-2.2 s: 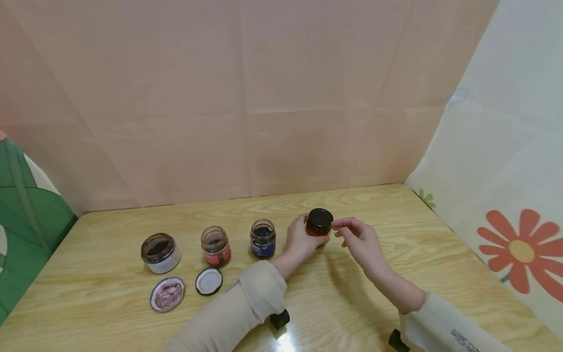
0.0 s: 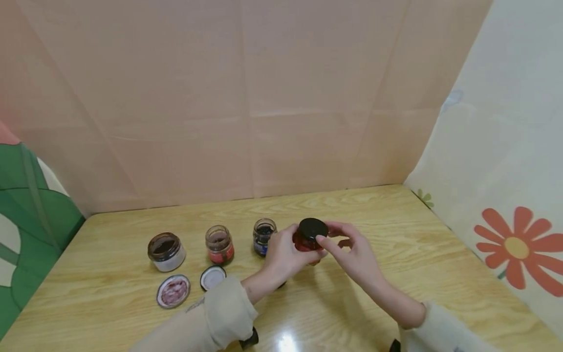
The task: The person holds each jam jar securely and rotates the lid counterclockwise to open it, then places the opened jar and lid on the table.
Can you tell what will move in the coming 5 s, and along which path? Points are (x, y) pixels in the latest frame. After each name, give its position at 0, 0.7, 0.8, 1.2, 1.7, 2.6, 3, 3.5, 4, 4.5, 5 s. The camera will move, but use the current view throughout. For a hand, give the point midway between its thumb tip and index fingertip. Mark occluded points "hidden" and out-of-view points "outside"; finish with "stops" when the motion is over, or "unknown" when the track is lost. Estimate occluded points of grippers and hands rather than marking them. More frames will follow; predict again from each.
glass jar of amber jam: (308, 240) (306, 245) (305, 245) (305, 246) (304, 249) (305, 254) (303, 252) (300, 251) stops
black jar lid with white underside: (313, 228) (312, 232) (312, 233) (311, 235) (310, 238) (310, 246) (307, 241) (305, 240) (307, 239) (309, 234) (307, 235)
left hand: (329, 244) (320, 249) (320, 250) (322, 253) (323, 255) (321, 260) (318, 258) stops
right hand: (331, 232) (314, 234) (312, 233) (312, 235) (310, 240) (314, 244) (315, 244) (317, 242) stops

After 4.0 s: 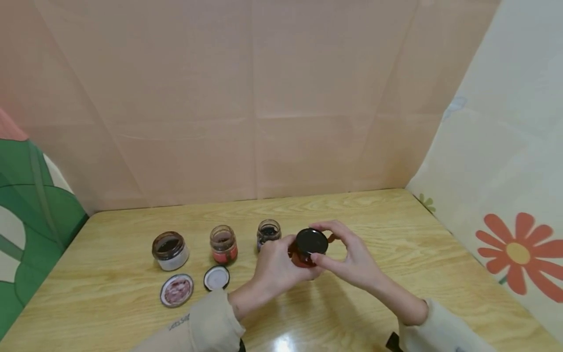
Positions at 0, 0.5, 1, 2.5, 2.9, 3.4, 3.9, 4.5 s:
glass jar of amber jam: (305, 251) (306, 247) (303, 248) (305, 245) (306, 245) (305, 242) stops
black jar lid with white underside: (311, 241) (313, 235) (311, 236) (314, 229) (320, 224) (330, 226) (342, 226) (346, 236)
left hand: (324, 258) (322, 255) (322, 256) (322, 252) (322, 251) (322, 249) (321, 247) (322, 244)
right hand: (321, 240) (321, 238) (320, 239) (325, 228) (330, 222) (342, 223) (356, 224) (362, 237)

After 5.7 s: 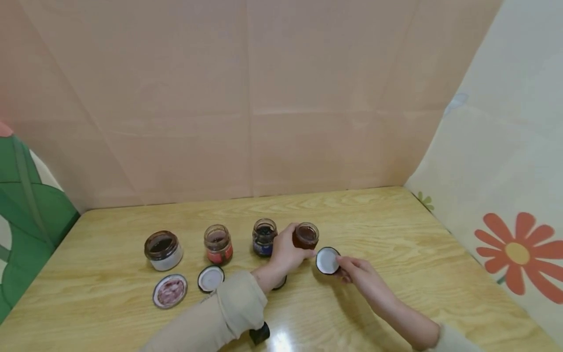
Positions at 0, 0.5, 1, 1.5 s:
black jar lid with white underside: (328, 260) (326, 264) (321, 266) (319, 268)

